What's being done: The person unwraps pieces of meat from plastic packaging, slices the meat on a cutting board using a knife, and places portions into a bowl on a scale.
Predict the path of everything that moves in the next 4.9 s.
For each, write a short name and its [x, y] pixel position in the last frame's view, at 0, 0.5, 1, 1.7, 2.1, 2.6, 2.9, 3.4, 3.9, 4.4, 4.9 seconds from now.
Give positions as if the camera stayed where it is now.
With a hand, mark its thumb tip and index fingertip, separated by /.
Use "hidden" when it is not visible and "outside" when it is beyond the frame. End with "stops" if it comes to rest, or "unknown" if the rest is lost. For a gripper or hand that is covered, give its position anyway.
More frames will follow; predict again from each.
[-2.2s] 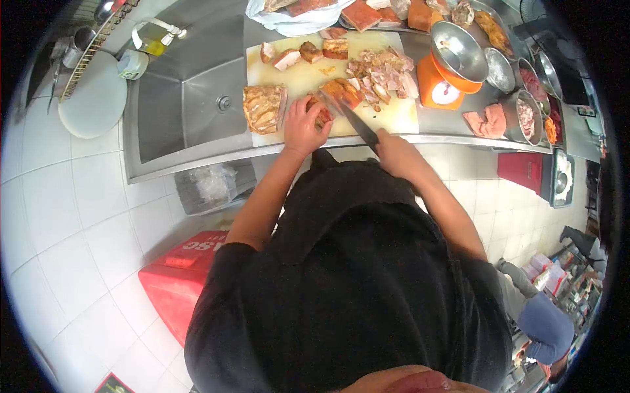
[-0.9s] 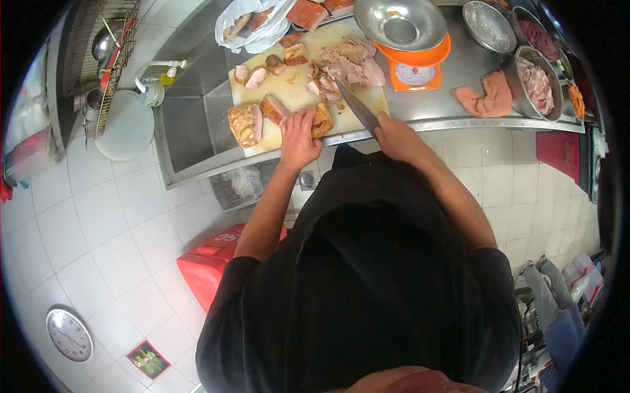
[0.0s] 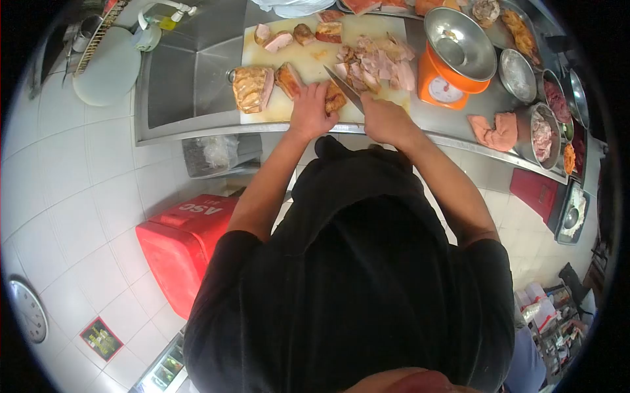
large kitchen knife: [352, 95] [336, 83] [344, 94] [379, 76] [387, 113] [382, 110] [385, 110] [380, 109] [380, 108] [364, 103] [360, 105]
golden-brown chunk of smoked pork: [331, 97] [327, 94] [329, 97] [328, 99] [342, 73] [480, 43] [468, 52] [471, 53] [466, 51] [419, 12] [326, 96]
left hand: [333, 112]/[326, 83] [330, 107]/[324, 80] [331, 112]/[326, 84] [330, 110]/[325, 81] [348, 82]/[335, 43] [478, 53]/[491, 22] [467, 62]/[480, 34] [474, 64]/[485, 34] [466, 63]/[479, 31] [427, 10]/outside [330, 97]/[314, 79]
right hand: [372, 119]/[369, 106] [358, 101]/[355, 92] [358, 109]/[357, 101] [394, 102]/[395, 88] [401, 137]/[401, 128] [396, 138]/[396, 127] [396, 141]/[397, 130] [392, 141]/[392, 129] [392, 140]/[392, 127] [382, 127]/[378, 117] [372, 118]/[375, 114]

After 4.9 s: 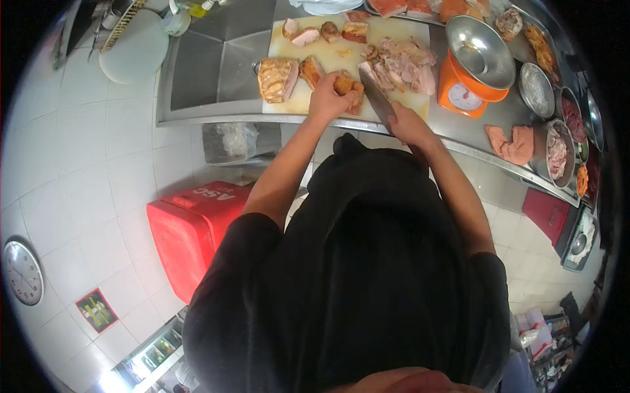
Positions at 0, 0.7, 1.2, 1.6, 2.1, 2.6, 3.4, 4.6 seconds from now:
large kitchen knife: [380, 104] [378, 116] [382, 121] [390, 120] [395, 106] [360, 81] [346, 74] [378, 80]
left hand: [352, 93]/[337, 75] [337, 98]/[333, 85] [346, 100]/[340, 78] [356, 108]/[343, 74] [344, 103]/[337, 67] [348, 103]/[341, 77] [349, 102]/[345, 81] [351, 108]/[349, 79]
right hand: [391, 117]/[394, 114] [389, 132]/[394, 128] [394, 143]/[399, 136] [403, 144]/[407, 138] [411, 128]/[412, 121] [380, 104]/[379, 95] [362, 86]/[364, 81] [395, 99]/[396, 88]

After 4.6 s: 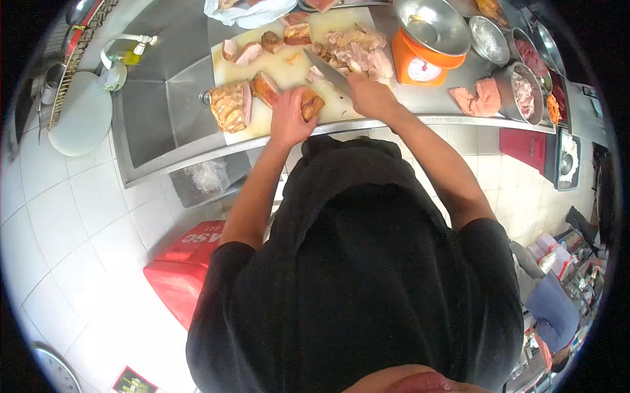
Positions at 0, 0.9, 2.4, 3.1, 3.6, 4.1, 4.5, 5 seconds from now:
large kitchen knife: [336, 79] [384, 95] [385, 95] [382, 94] [378, 93] [319, 102] [300, 84] [313, 88]
golden-brown chunk of smoked pork: [309, 103] [438, 8] [440, 29] outside hidden hidden hidden hidden
narrow piece of smoked pork: [266, 88] [266, 88] [266, 88] [266, 88] [266, 88] [266, 88] [270, 83] [291, 94]
left hand: [316, 114]/[307, 87] [445, 31]/outside [441, 41]/[438, 3] outside outside [235, 94]/[223, 81] [272, 96]/[261, 81] [277, 110]/[278, 94]
right hand: [358, 93]/[356, 81] [400, 122]/[400, 114] [399, 122]/[398, 114] [398, 122]/[398, 113] [389, 112]/[394, 108] [331, 117]/[335, 108] [313, 99]/[318, 89] [326, 108]/[332, 103]

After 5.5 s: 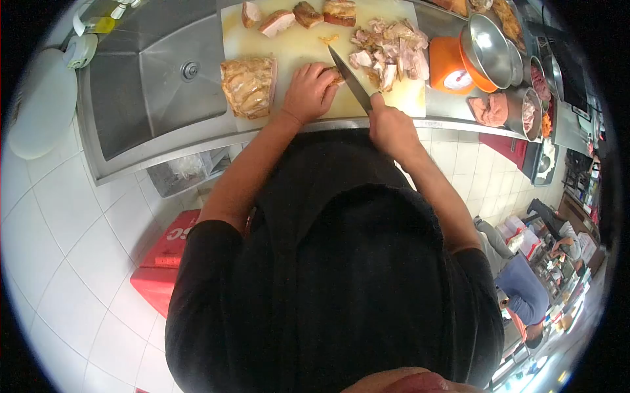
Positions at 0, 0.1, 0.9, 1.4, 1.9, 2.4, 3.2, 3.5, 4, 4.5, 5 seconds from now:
large kitchen knife: [356, 88] [353, 83] [346, 74] [371, 77] [361, 106] [363, 95] [347, 73] [332, 70] [337, 64] [350, 107] [371, 100]
narrow piece of smoked pork: [333, 77] [333, 76] [330, 81] [324, 80] [314, 82] [315, 77] [320, 77] [318, 77] [318, 74] [306, 76] [307, 77]
left hand: [335, 86]/[336, 78] [334, 84]/[337, 76] [336, 85]/[339, 77] [325, 93]/[334, 84] [309, 88]/[309, 63] [318, 82]/[302, 58] [321, 76]/[312, 57] [320, 75]/[311, 56] [319, 76]/[311, 56] [300, 84]/[291, 63] [312, 76]/[292, 60]
right hand: [375, 116]/[378, 108] [376, 110]/[375, 101] [364, 101]/[362, 89] [390, 103]/[389, 93] [383, 128]/[384, 120] [383, 122]/[385, 115] [366, 93]/[368, 84] [351, 98]/[352, 86] [357, 89]/[361, 80] [366, 131]/[372, 122] [381, 124]/[387, 118]

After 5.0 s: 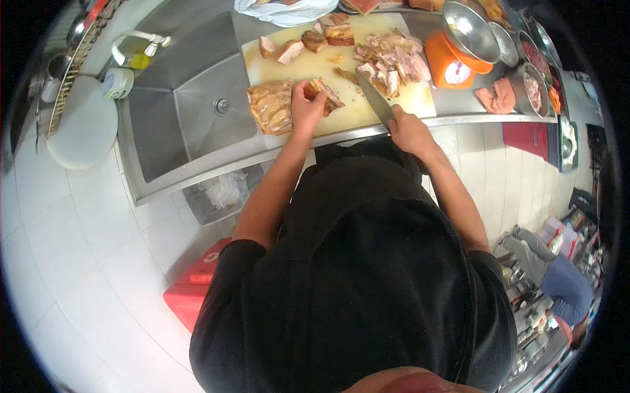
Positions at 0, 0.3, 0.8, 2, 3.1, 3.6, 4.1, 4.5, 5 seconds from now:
large kitchen knife: [378, 103] [379, 97] [401, 98] [427, 103] [393, 104] [330, 94] [323, 108] [352, 92] [334, 84]
narrow piece of smoked pork: [324, 96] [322, 97] [334, 83] outside hidden hidden hidden hidden hidden
large slab of smoked pork: [271, 107] [271, 107] [271, 107] [271, 107] [271, 107] [273, 105] [281, 98] [325, 100] [302, 104]
left hand: [325, 91]/[307, 81] [323, 92]/[305, 86] [332, 79]/[318, 62] outside [241, 42]/[231, 38] [265, 108]/[249, 102] [275, 96]/[257, 87] [337, 124]/[325, 92] [301, 114]/[275, 93]
right hand: [392, 122]/[397, 117] [394, 116]/[398, 108] [419, 113]/[420, 106] [443, 122]/[443, 114] [416, 120]/[415, 112] [349, 101]/[348, 92] [337, 118]/[338, 116] [365, 107]/[363, 102] [345, 100]/[350, 93]

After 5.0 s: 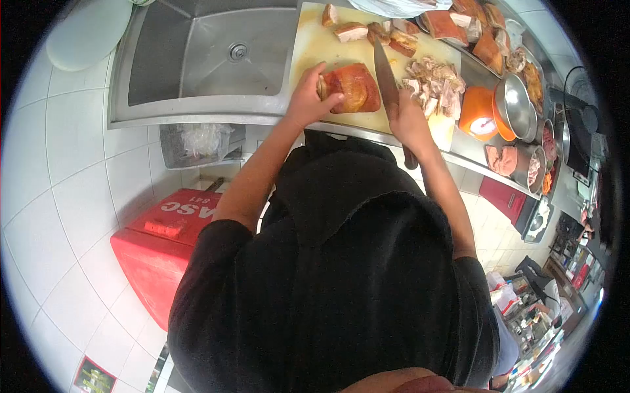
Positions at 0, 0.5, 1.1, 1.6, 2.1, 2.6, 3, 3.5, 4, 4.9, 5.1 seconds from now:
large kitchen knife: [388, 86] [357, 92] [354, 95] stops
left hand: [341, 97]/[325, 65] [333, 97]/[327, 78] [331, 94]/[327, 79] stops
right hand: [392, 105]/[398, 101] [372, 126]/[374, 114] [371, 130]/[372, 119] [370, 129]/[371, 117] [370, 131]/[373, 118] [371, 132]/[373, 119] [372, 131]/[374, 120] [371, 131]/[373, 119] [371, 131]/[373, 119] [372, 123]/[373, 113] [372, 122]/[373, 113]

